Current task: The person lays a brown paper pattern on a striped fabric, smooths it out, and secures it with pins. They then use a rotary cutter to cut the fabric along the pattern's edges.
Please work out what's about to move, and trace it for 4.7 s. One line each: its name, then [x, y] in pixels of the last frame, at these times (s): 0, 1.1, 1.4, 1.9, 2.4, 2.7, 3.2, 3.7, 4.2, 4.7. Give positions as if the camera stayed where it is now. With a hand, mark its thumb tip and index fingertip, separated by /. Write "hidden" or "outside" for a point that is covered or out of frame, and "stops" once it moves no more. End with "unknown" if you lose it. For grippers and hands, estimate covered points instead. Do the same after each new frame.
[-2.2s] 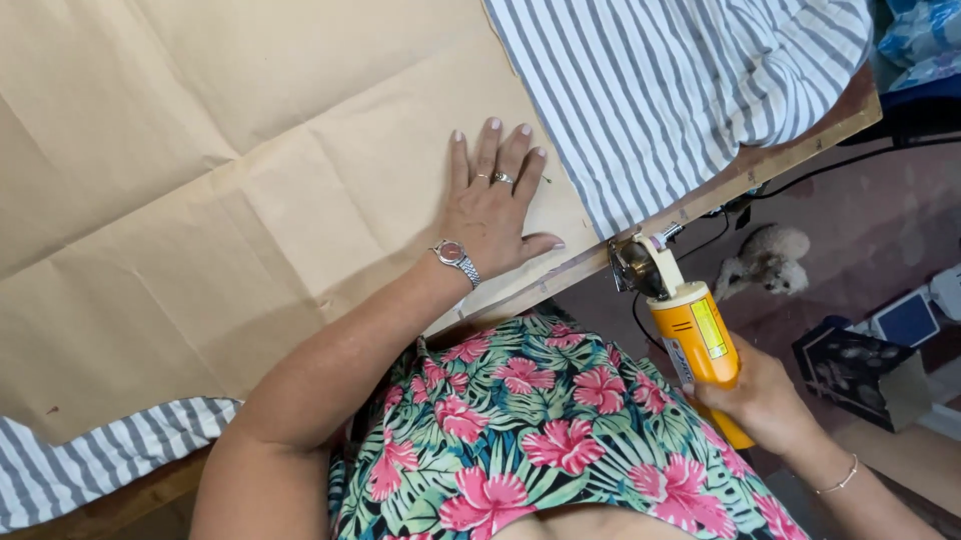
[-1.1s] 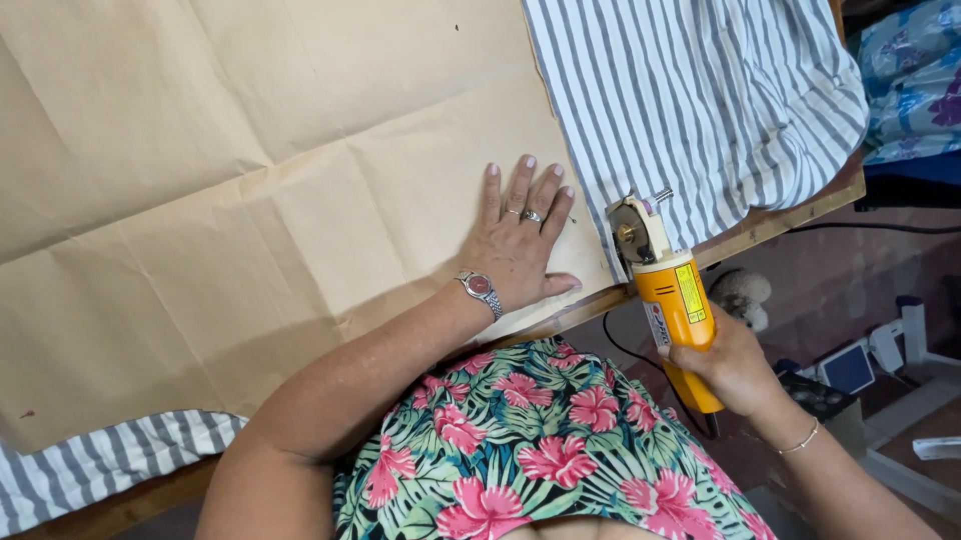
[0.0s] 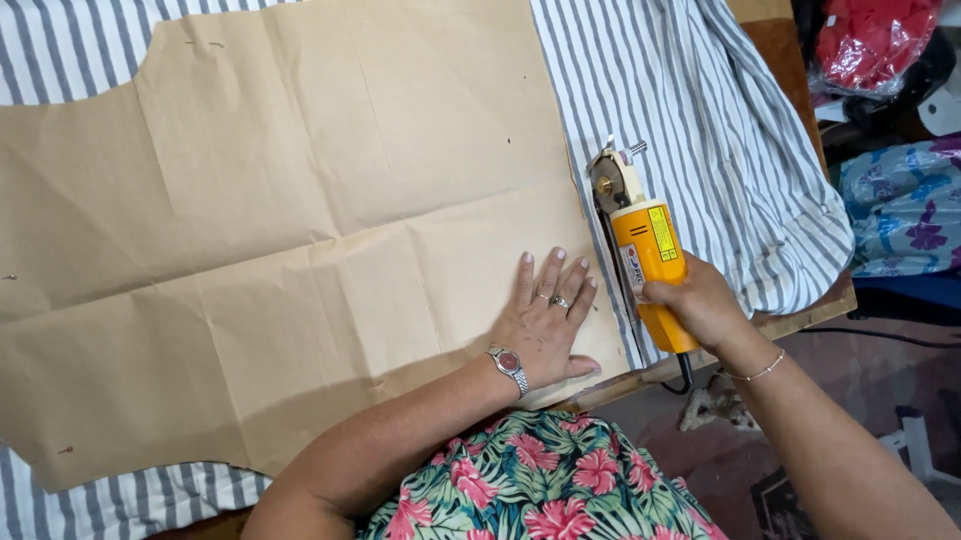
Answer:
yellow electric rotary cutter: [646, 247] [599, 73] [580, 15] [616, 17] [789, 226] [823, 318] [634, 384] [524, 410] [545, 447] [550, 434]
striped fabric offcut strip: hidden hidden hidden hidden hidden hidden hidden hidden [50, 463] [156, 432]
left hand: [599, 371]/[594, 282] [603, 369]/[598, 278] [603, 371]/[598, 282] [607, 371]/[601, 282] [609, 369]/[603, 284] [604, 355]/[595, 281] [533, 449]/[545, 384] outside [249, 448]/[257, 450] [338, 395]/[354, 395]
right hand: [629, 296]/[644, 278] [591, 117]/[599, 104] [569, 54]/[582, 44] [621, 41]/[597, 39] [823, 274]/[723, 223] [873, 375]/[758, 313] [678, 450]/[593, 382] [553, 477]/[518, 428] [560, 517]/[543, 467] [560, 507]/[569, 466]

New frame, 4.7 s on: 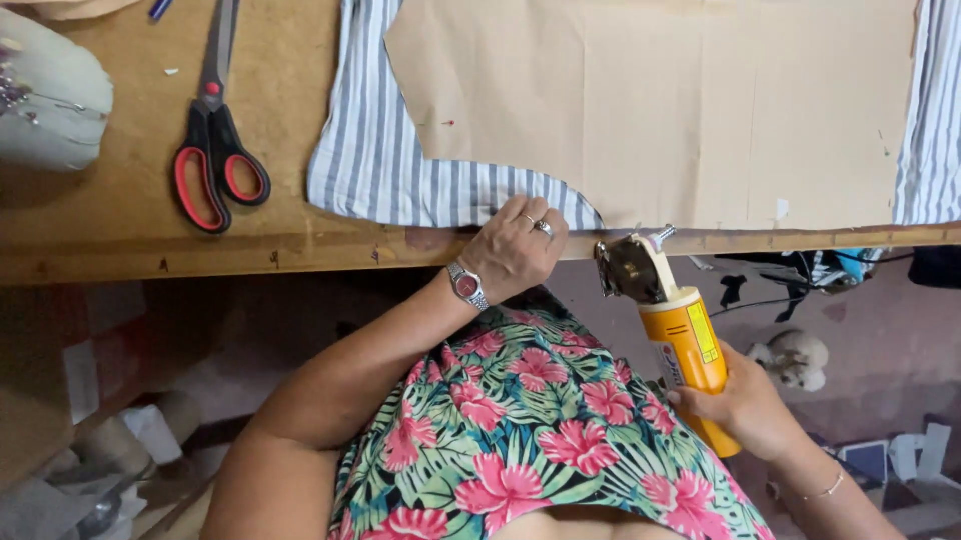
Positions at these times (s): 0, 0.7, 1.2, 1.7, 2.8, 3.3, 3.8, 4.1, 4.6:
yellow electric rotary cutter: [680, 339] [684, 327] [682, 323] [677, 320] [666, 298] [662, 274] [670, 320] [652, 342] [687, 339]
striped fabric offcut strip: [398, 183] [427, 201] [431, 205] [440, 200] [498, 191] [544, 178] [513, 182] [545, 163] [588, 196]
left hand: [545, 212]/[553, 220] [566, 240]/[572, 246] [577, 267]/[565, 271] [574, 280]/[563, 291] [596, 324]/[588, 324] [603, 327]/[580, 344] [456, 231]/[453, 228] [510, 276]/[529, 216] [550, 311]/[584, 256]
right hand: [673, 399]/[685, 375] [670, 380]/[687, 358] [665, 381]/[688, 349] [657, 382]/[678, 342] [648, 362]/[669, 316] [631, 339]/[655, 296] [664, 380]/[670, 328] [647, 399]/[650, 347] [673, 389]/[686, 365]

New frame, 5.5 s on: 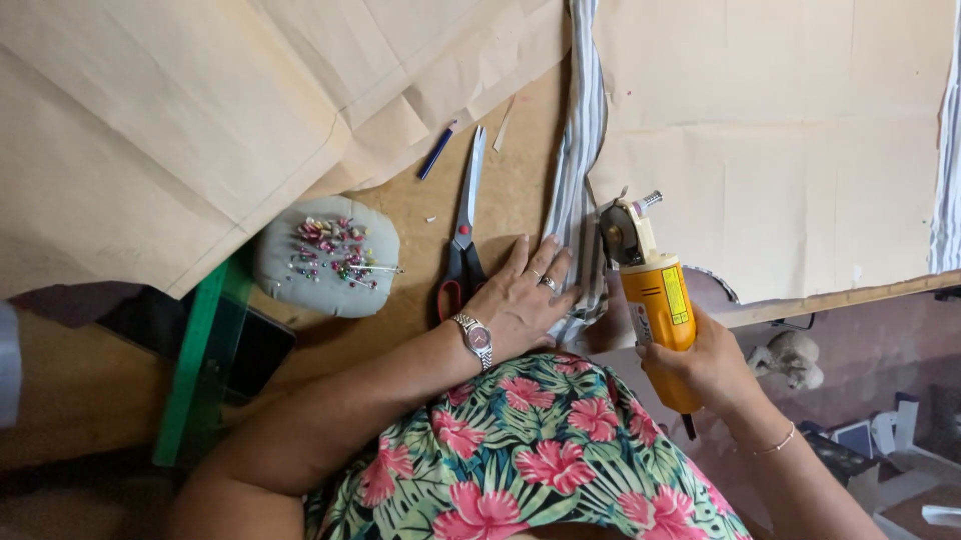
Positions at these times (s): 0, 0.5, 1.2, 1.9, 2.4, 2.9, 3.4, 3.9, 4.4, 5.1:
yellow electric rotary cutter: [655, 301] [649, 257] [656, 292] [611, 271] [609, 252] [615, 232] [628, 209] [636, 193] [643, 178] [652, 152]
striped fabric offcut strip: [575, 202] [588, 185] [583, 210] [575, 202] [577, 203] [579, 191] [581, 187] stops
left hand: [549, 339]/[575, 288] [557, 347]/[578, 297] [580, 227]/[569, 214] [570, 184]/[556, 188] stops
right hand: [640, 356]/[659, 326] [622, 312]/[645, 289] [630, 337]/[647, 318] [566, 301]/[596, 300] [554, 274]/[585, 286] [565, 251]/[596, 266] [577, 236]/[610, 246] [589, 227]/[622, 231] [600, 209]/[632, 214] [615, 190]/[648, 189]

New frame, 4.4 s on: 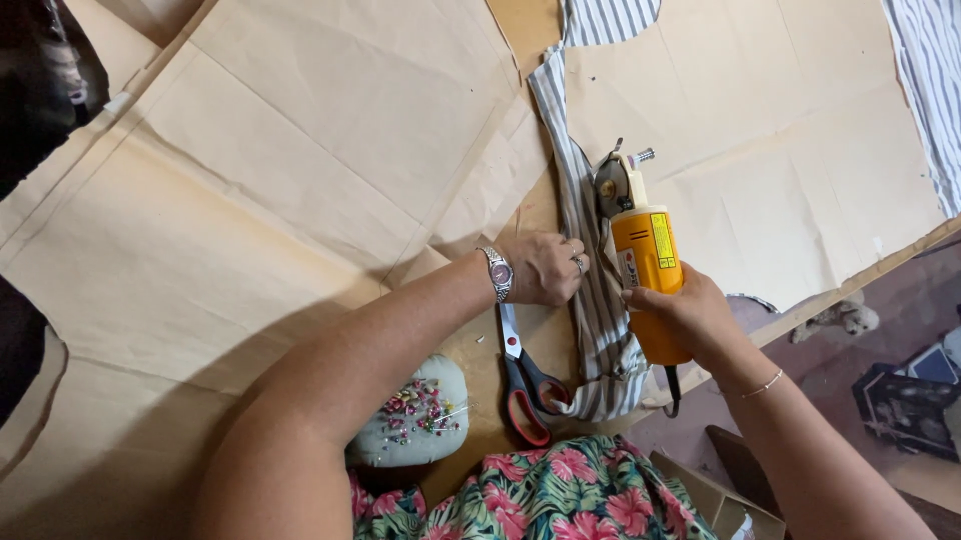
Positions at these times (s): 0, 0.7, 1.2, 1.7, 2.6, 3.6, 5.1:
yellow electric rotary cutter: [644, 252] [644, 227] [638, 200] [630, 189] [604, 198] [585, 121] [758, 402]
striped fabric offcut strip: [593, 270] [596, 267] [590, 261] [586, 253] [581, 267] [589, 271] [563, 312]
left hand: [574, 271]/[567, 278] [577, 271]/[569, 277] [579, 271]/[572, 277] [576, 267]/[570, 276] [561, 272]/[553, 282] [557, 266]/[559, 275] [517, 166]/[520, 137]
right hand: [617, 292]/[644, 281] [624, 272]/[650, 255] [623, 250]/[648, 225] [619, 242]/[642, 217] [572, 236]/[598, 230] [550, 143]/[576, 149] [782, 446]/[734, 404]

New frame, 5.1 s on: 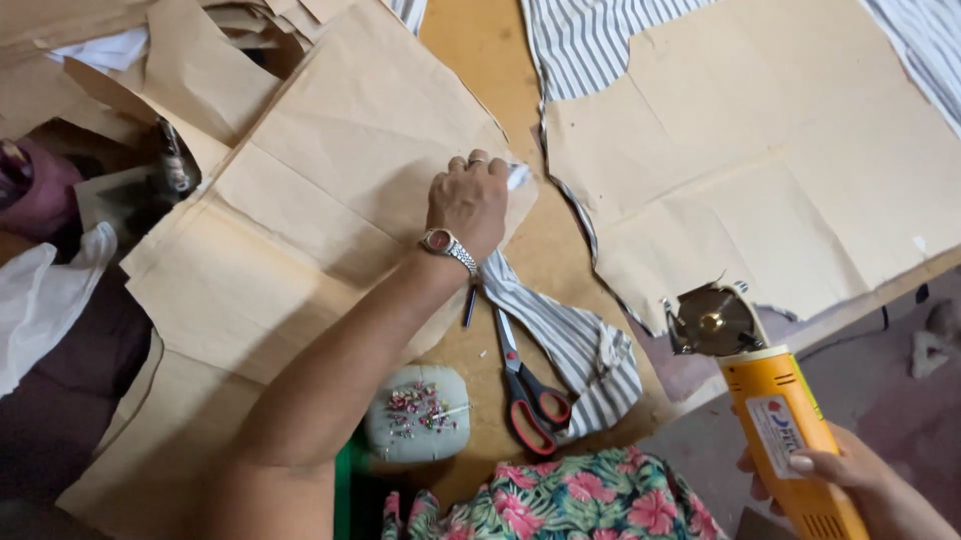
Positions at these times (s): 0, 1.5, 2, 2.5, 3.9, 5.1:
yellow electric rotary cutter: [769, 408] outside hidden hidden outside outside
striped fabric offcut strip: [556, 327] [816, 398] outside hidden hidden hidden
left hand: [501, 203]/[499, 180] [812, 403]/[808, 381] outside outside [865, 27]/outside [874, 36]/outside
right hand: [793, 451]/[749, 414] outside unknown

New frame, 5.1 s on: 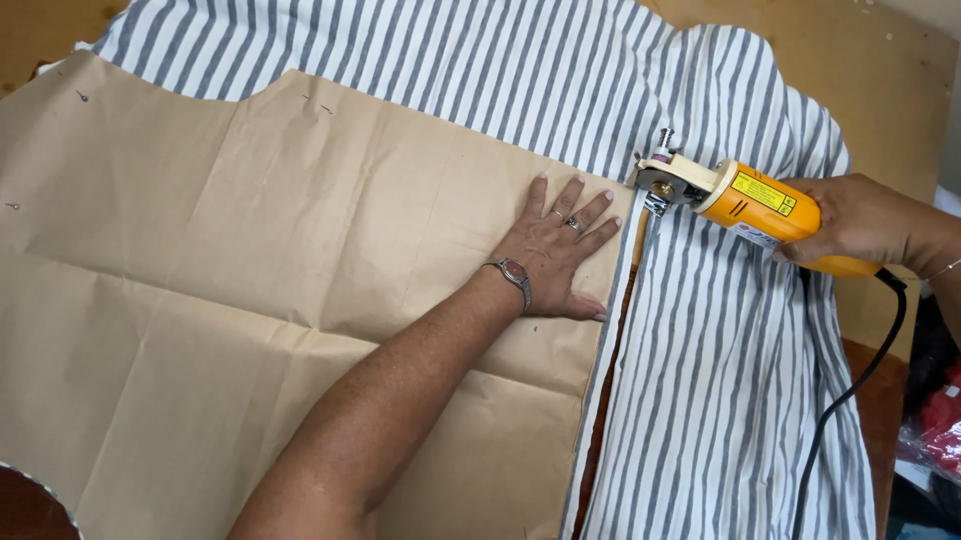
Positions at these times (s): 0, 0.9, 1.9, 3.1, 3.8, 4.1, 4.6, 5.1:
yellow electric rotary cutter: [751, 206] [728, 181] [694, 157] [615, 130] [532, 98] [500, 85] [436, 57] [310, 13]
left hand: [610, 317]/[618, 221] [609, 315]/[616, 227] [535, 279]/[554, 204] [432, 258]/[444, 177] [429, 259]/[440, 179] [429, 259]/[439, 181] [426, 255]/[436, 179] [417, 253]/[422, 182]
right hand: [775, 253]/[764, 202] [756, 232]/[738, 181] [724, 206]/[700, 150] [643, 173]/[628, 128] [566, 143]/[553, 107] [534, 132]/[528, 99] [467, 105]/[469, 69] [342, 68]/[345, 26]

